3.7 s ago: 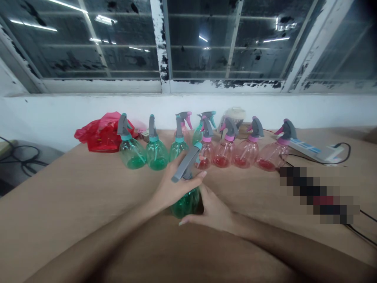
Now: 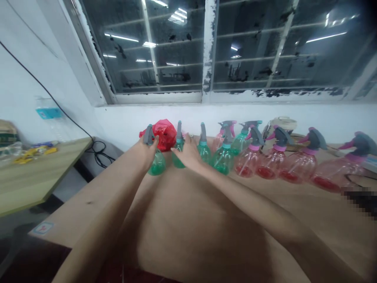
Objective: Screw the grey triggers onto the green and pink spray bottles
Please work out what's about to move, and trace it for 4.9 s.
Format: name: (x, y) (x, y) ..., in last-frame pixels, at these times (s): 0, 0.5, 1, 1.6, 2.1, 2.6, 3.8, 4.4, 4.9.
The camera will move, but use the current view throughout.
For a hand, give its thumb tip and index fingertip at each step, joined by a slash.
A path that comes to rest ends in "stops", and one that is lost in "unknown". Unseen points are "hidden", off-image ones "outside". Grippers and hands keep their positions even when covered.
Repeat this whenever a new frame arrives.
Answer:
green spray bottle with grey trigger: (154, 156) (158, 153) (161, 149) stops
green spray bottle with grey trigger: (180, 150) (177, 165) (229, 197) (241, 204) (243, 203) (239, 201) (236, 201) stops
right hand: (172, 148)/(184, 135) (169, 157)/(173, 151) (217, 191)/(221, 186) (223, 240)/(223, 185) (235, 245)/(227, 185) (230, 237)/(225, 185) (228, 237)/(226, 189) (227, 236)/(228, 185) (227, 236)/(229, 184)

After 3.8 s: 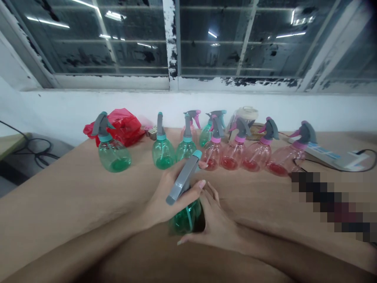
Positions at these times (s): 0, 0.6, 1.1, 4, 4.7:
green spray bottle with grey trigger: (186, 209) (185, 209) (185, 209) hidden (135, 147)
right hand: (179, 248)/(184, 191) (178, 247)/(184, 188) (177, 248)/(185, 187) (179, 237)/(185, 205) (178, 237)/(186, 204)

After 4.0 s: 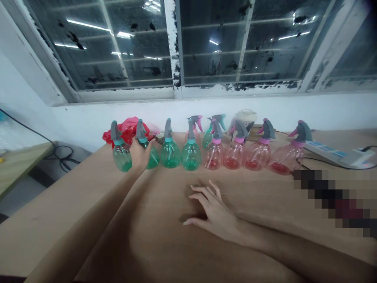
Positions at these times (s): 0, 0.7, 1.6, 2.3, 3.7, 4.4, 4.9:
green spray bottle with grey trigger: (170, 149) (171, 151) (197, 195) (201, 195) (204, 189) stops
right hand: (184, 226)/(190, 200) (184, 226)/(190, 199) (187, 225)/(193, 183) (188, 217)/(199, 177) (192, 207)/(205, 179) stops

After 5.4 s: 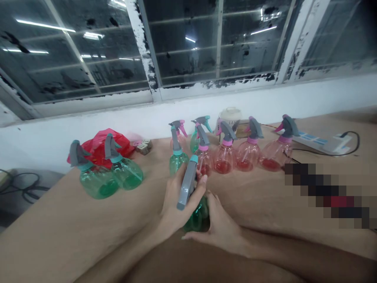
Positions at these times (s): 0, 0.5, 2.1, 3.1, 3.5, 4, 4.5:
green spray bottle with grey trigger: (196, 211) (196, 210) hidden (150, 162) stops
green spray bottle with grey trigger: (178, 160) (178, 160) (178, 160) (182, 164) (183, 184) (193, 216) (195, 209)
left hand: (205, 178)/(200, 179) (203, 177)/(202, 166) unknown
right hand: (185, 238)/(192, 194) (185, 236)/(193, 192) (185, 243)/(192, 192) (184, 242)/(189, 206) (188, 221)/(199, 183) (185, 248)/(190, 194) (184, 242)/(187, 195)

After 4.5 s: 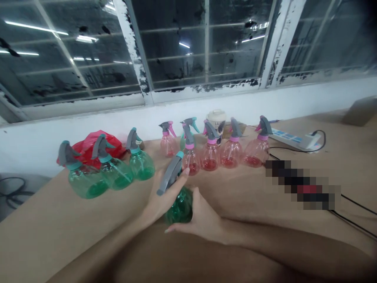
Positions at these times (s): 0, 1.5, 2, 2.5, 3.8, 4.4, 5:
green spray bottle with grey trigger: (179, 202) (180, 204) (180, 204) (181, 203) (168, 173) (167, 158) (165, 155)
left hand: (188, 171)/(185, 175) (191, 176)/(191, 166) (190, 174)/(185, 177) (190, 175)/(188, 168) (177, 175)/(164, 166) (175, 157)/(157, 146) (197, 149)/(188, 146)
right hand: (169, 233)/(173, 191) (172, 228)/(181, 191) (170, 231)/(178, 187) (172, 227)/(181, 188) (172, 216)/(185, 180) (172, 217)/(184, 183) (188, 198)/(192, 198)

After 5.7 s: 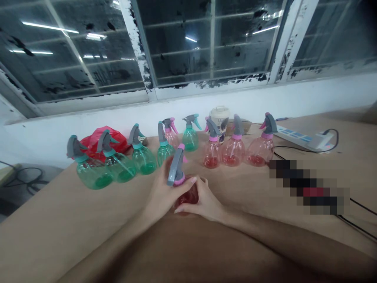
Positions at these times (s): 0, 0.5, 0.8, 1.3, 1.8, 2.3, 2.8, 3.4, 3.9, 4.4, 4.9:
pink spray bottle with grey trigger: (185, 189) (185, 189) (186, 187) (185, 189) (186, 188) (186, 189) (186, 188) (186, 183) (181, 174) (188, 155) (188, 152)
left hand: (192, 178)/(181, 158) (193, 164)/(189, 165) (194, 164)/(193, 159) (194, 164)/(191, 169) unknown
right hand: (175, 213)/(183, 184) (175, 211)/(184, 177) (175, 209)/(185, 179) (176, 209)/(185, 177) (176, 208)/(185, 181) (176, 209)/(185, 174) (177, 207)/(185, 180) (178, 199)/(186, 177) (184, 186)/(189, 172) (200, 161)/(208, 151) (207, 151)/(217, 136)

